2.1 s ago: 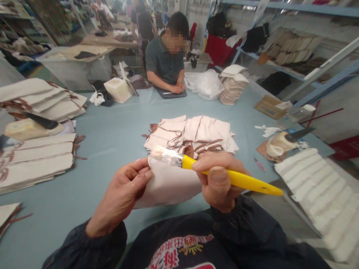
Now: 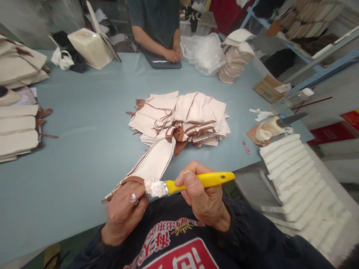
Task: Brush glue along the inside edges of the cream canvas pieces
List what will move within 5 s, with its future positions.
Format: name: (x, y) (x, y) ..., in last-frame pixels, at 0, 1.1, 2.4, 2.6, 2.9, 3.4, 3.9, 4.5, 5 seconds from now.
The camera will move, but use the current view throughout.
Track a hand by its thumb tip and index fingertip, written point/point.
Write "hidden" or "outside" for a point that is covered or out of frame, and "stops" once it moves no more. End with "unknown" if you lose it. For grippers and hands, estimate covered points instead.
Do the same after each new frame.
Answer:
yellow-handled glue brush: (188, 184) (188, 166) (165, 153) (160, 161) (175, 154) (181, 172) (184, 189) (187, 182) (216, 192)
bunch of cream canvas pieces with brown trim: (147, 169) (149, 164) (154, 184) (152, 183) (156, 188) (157, 201) (158, 214) (166, 206) (148, 186)
left hand: (142, 193)/(152, 193) (147, 185)/(157, 186) (132, 204)/(144, 182) (138, 184)/(139, 182) (146, 185)/(138, 192) (147, 196)/(146, 193) (145, 206)/(141, 209) (157, 201)/(152, 206) (153, 205)/(156, 223)
right hand: (182, 174)/(176, 186) (194, 147)/(187, 165) (159, 156)/(153, 152) (154, 165)/(145, 159) (173, 155)/(166, 149) (178, 167)/(166, 170) (177, 189)/(167, 192) (187, 176)/(172, 179) (214, 184)/(202, 191)

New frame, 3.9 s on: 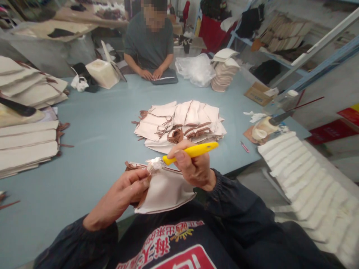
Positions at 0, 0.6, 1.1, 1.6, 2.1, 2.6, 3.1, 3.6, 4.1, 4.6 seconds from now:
yellow-handled glue brush: (181, 155) (184, 154) (205, 159) (203, 160) (202, 158) (197, 167) (168, 140) (167, 141) (189, 132) (182, 135)
bunch of cream canvas pieces with brown trim: (164, 188) (170, 184) (155, 169) (166, 162) (169, 157) (167, 157) (162, 162) (161, 160) (160, 164) (166, 160)
left hand: (154, 180)/(150, 187) (163, 179)/(159, 185) (160, 185)/(162, 197) (165, 179)/(171, 186) (167, 174)/(172, 182) (165, 173)/(169, 181) (165, 180)/(169, 190) (147, 168)/(149, 163) (154, 156)/(152, 164) (156, 155)/(152, 166)
right hand: (176, 152)/(170, 160) (183, 147)/(174, 155) (202, 152)/(195, 161) (199, 155)/(194, 163) (198, 150)/(193, 159) (191, 165)/(188, 174) (166, 143)/(160, 141) (165, 142)/(159, 138) (191, 129)/(182, 133) (179, 131)/(173, 137)

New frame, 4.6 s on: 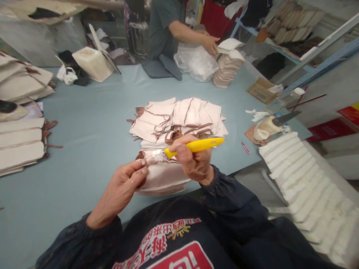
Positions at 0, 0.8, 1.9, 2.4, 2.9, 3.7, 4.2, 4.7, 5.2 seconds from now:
yellow-handled glue brush: (183, 149) (206, 156) (180, 202) (196, 180) (167, 149) (211, 143) (211, 152) (234, 147) (237, 161)
bunch of cream canvas pieces with brown trim: (163, 174) (163, 173) (154, 170) (148, 170) (160, 180) (168, 162) (177, 178) (177, 163) (182, 158)
left hand: (151, 169)/(146, 181) (152, 172)/(149, 174) (148, 189)/(149, 199) (145, 189)/(153, 187) (150, 191)/(159, 186) (156, 157)/(154, 164) (169, 169)/(171, 167) (170, 171)/(171, 179) (177, 177)/(186, 180)
right hand: (179, 145)/(172, 152) (194, 154)/(181, 155) (169, 201)/(166, 201) (185, 175)/(177, 176) (162, 149)/(158, 147) (211, 133)/(198, 145) (206, 147)/(195, 153) (226, 144)/(213, 146) (226, 161)/(215, 170)

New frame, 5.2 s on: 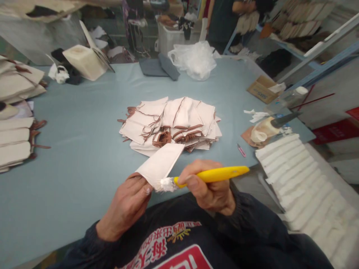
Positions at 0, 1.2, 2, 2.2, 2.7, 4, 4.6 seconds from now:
yellow-handled glue brush: (199, 177) (194, 152) (183, 160) (163, 184) (173, 163) (132, 226) (127, 216)
bunch of cream canvas pieces with brown trim: (157, 166) (156, 164) (152, 169) (152, 167) (147, 173) (125, 190) (123, 191)
left hand: (148, 187)/(158, 191) (150, 184)/(158, 184) (145, 170)/(146, 163) (143, 168)/(145, 162) (136, 172)/(138, 168) (116, 219)/(121, 225) (111, 219)/(112, 231)
right hand: (183, 179)/(176, 186) (189, 144)/(184, 155) (168, 168)/(165, 167) (154, 186)/(153, 178) (164, 167)/(160, 166) (116, 220)/(113, 225) (117, 208)/(122, 216)

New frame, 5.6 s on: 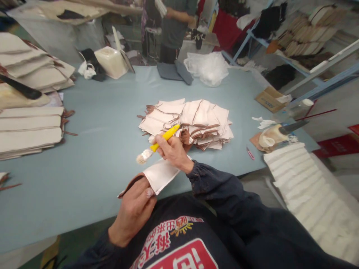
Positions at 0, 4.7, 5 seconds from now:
yellow-handled glue brush: (159, 144) hidden (214, 126)
left hand: (151, 191)/(158, 192) (154, 108)/(151, 110) (147, 108)/(146, 115)

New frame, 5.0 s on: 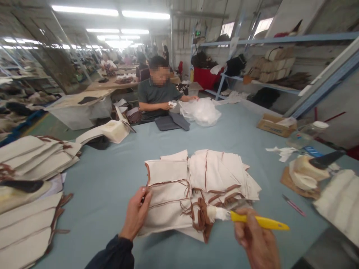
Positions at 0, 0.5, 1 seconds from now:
yellow-handled glue brush: (246, 219) (148, 200) outside
bunch of cream canvas pieces with brown trim: (167, 198) (149, 263) outside
left hand: (152, 192)/(152, 198) outside outside
right hand: (247, 211)/(237, 213) (146, 202)/(141, 198) outside

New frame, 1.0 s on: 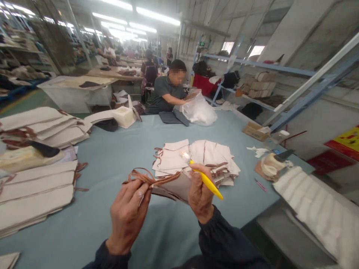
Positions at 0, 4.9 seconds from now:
yellow-handled glue brush: (201, 175) (312, 188)
right hand: (195, 174)/(189, 167) (325, 189)/(311, 187)

